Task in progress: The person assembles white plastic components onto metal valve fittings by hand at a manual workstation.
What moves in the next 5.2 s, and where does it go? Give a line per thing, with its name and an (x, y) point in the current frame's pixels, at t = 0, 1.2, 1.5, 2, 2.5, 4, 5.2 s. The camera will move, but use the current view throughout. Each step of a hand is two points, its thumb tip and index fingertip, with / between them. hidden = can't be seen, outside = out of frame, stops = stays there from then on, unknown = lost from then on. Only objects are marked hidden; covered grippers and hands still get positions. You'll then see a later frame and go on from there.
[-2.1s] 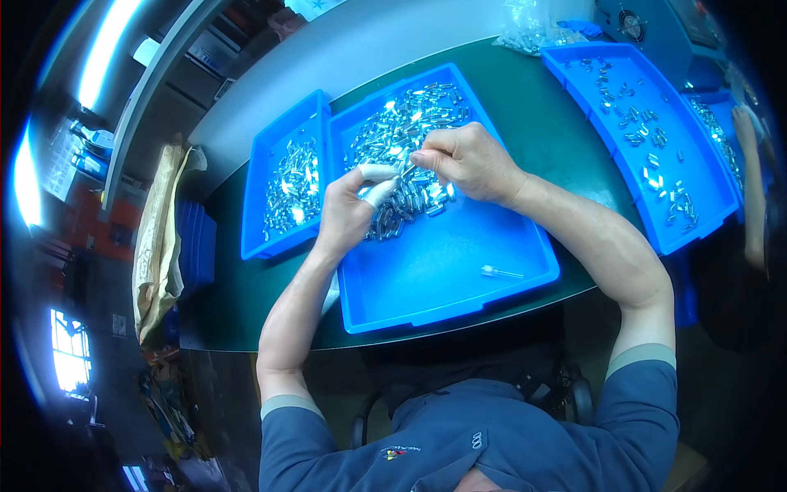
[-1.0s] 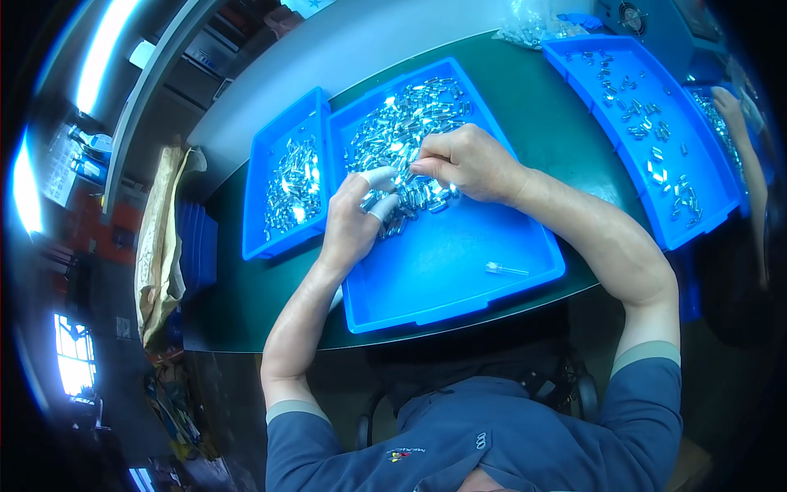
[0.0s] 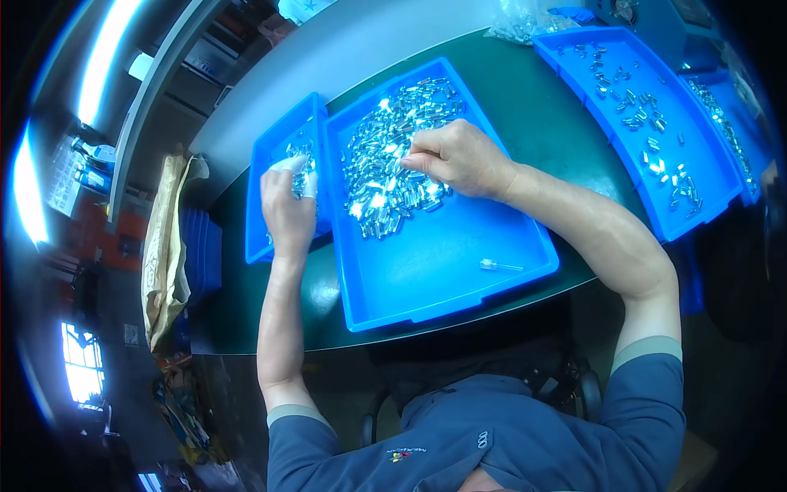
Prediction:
thin metal pin tool: (397, 169) (408, 162) (408, 163) (408, 172) (401, 177) (402, 190) (400, 182)
left hand: (323, 178)/(315, 161) (392, 189)/(387, 178) (393, 190)/(389, 180) (403, 194)/(399, 181) (380, 192)/(376, 180) (390, 210)/(383, 201) (375, 235)/(378, 221)
right hand: (406, 160)/(424, 161) (411, 153)/(431, 163) (412, 155)/(430, 164) (411, 164)/(425, 167) (408, 170)/(422, 173) (410, 182)/(421, 182) (410, 171)/(421, 176)

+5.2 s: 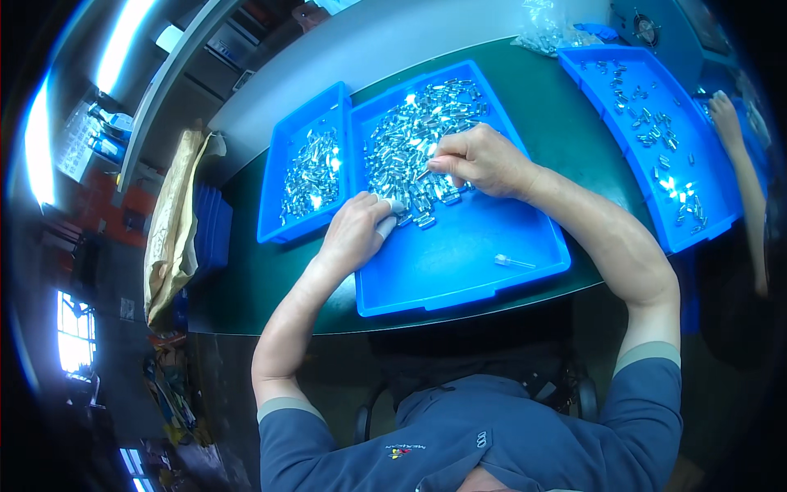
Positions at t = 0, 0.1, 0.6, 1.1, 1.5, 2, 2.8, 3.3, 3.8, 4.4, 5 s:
thin metal pin tool: (424, 173) (424, 174) (425, 181) (425, 184) (425, 182) (424, 177) (426, 193) (424, 192) (426, 170) (427, 180) (426, 172)
shiny metal valve sleeve: hidden hidden (397, 227) (420, 189) (422, 188) hidden hidden hidden hidden hidden hidden
left hand: (393, 223)/(397, 210) (395, 227)/(396, 216) (393, 235)/(390, 222) (416, 204)/(409, 192) (420, 201)/(414, 191) (404, 199)/(398, 189) (416, 216)/(410, 207) (416, 211)/(410, 202) (364, 192)/(359, 174) (407, 207)/(411, 189) (410, 191)/(409, 181)
right hand: (435, 164)/(445, 169) (435, 165)/(445, 171) (434, 173)/(445, 176) (431, 182)/(441, 182) (432, 176)/(443, 177) (432, 170)/(447, 177) (432, 185)/(445, 189) (428, 187)/(444, 185) (432, 161)/(444, 168) (432, 174)/(446, 179) (434, 165)/(440, 168)

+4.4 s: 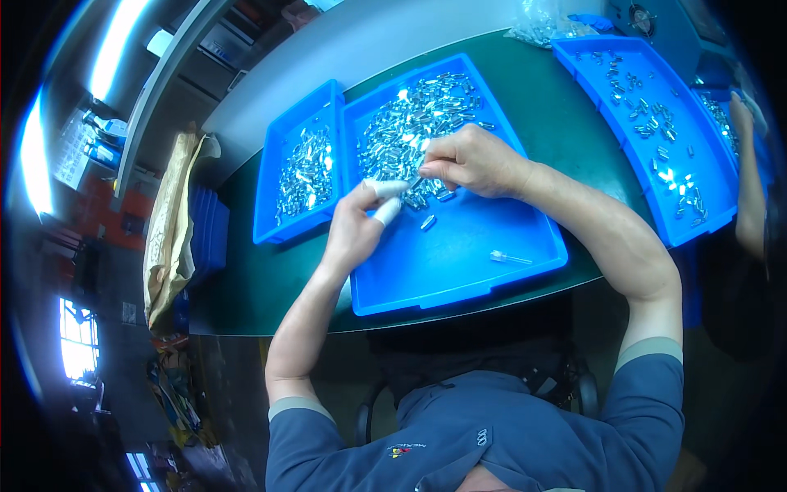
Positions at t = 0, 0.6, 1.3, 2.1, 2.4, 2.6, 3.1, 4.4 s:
thin metal pin tool: (417, 177) (415, 169) (418, 169) (418, 161) (425, 152) (420, 156) (423, 161) (434, 157)
shiny metal valve sleeve: (428, 223) (428, 223) (428, 223) (428, 223) (428, 223) (428, 218) (404, 172) (414, 166)
left hand: (398, 205)/(401, 187) (400, 189)/(400, 178) (396, 194)/(394, 181) (294, 161)/(290, 148) (412, 214)/(407, 198) (431, 229)/(427, 215) (397, 167)/(394, 159) (418, 177)/(425, 163)
right hand: (421, 171)/(436, 175) (423, 161)/(430, 165) (420, 160)/(435, 169) (424, 153)/(439, 161) (430, 145)/(449, 156) (426, 147)/(444, 156) (427, 151)/(442, 159) (436, 152)/(448, 158)

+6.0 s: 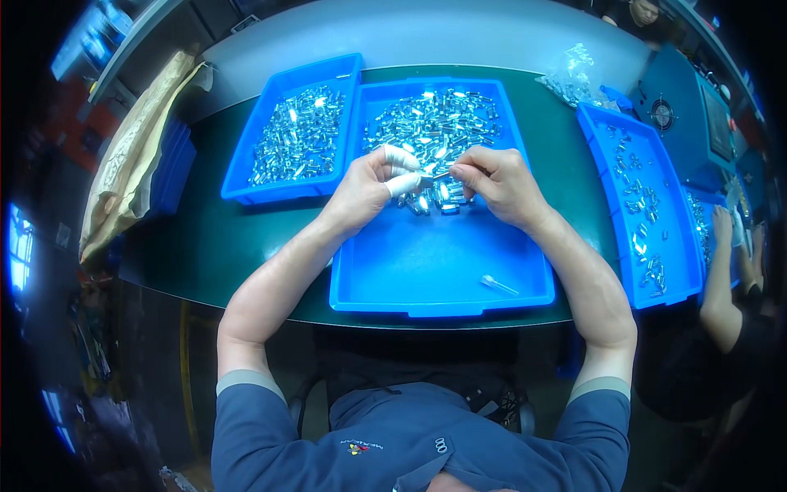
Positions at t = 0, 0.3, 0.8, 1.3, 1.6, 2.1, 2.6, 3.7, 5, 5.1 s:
shiny metal valve sleeve: hidden hidden hidden hidden hidden (403, 159) (428, 175) hidden hidden hidden
left hand: (417, 179)/(415, 168) (425, 189)/(430, 178) (421, 194)/(422, 183) (356, 143)/(354, 128) (367, 163)/(366, 144) (398, 172)/(407, 152) (415, 176)/(414, 163) (334, 132)/(330, 117) (415, 177)/(414, 162) (418, 181)/(420, 166)

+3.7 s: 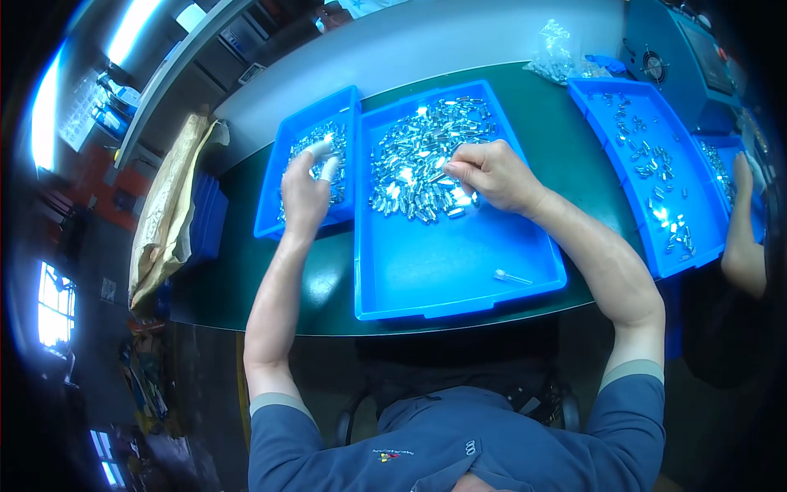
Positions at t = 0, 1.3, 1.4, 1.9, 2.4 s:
left hand: (341, 164)/(335, 151) (419, 191)/(417, 177) (423, 194)/(423, 179) (426, 199)/(429, 186) (416, 196)/(415, 182)

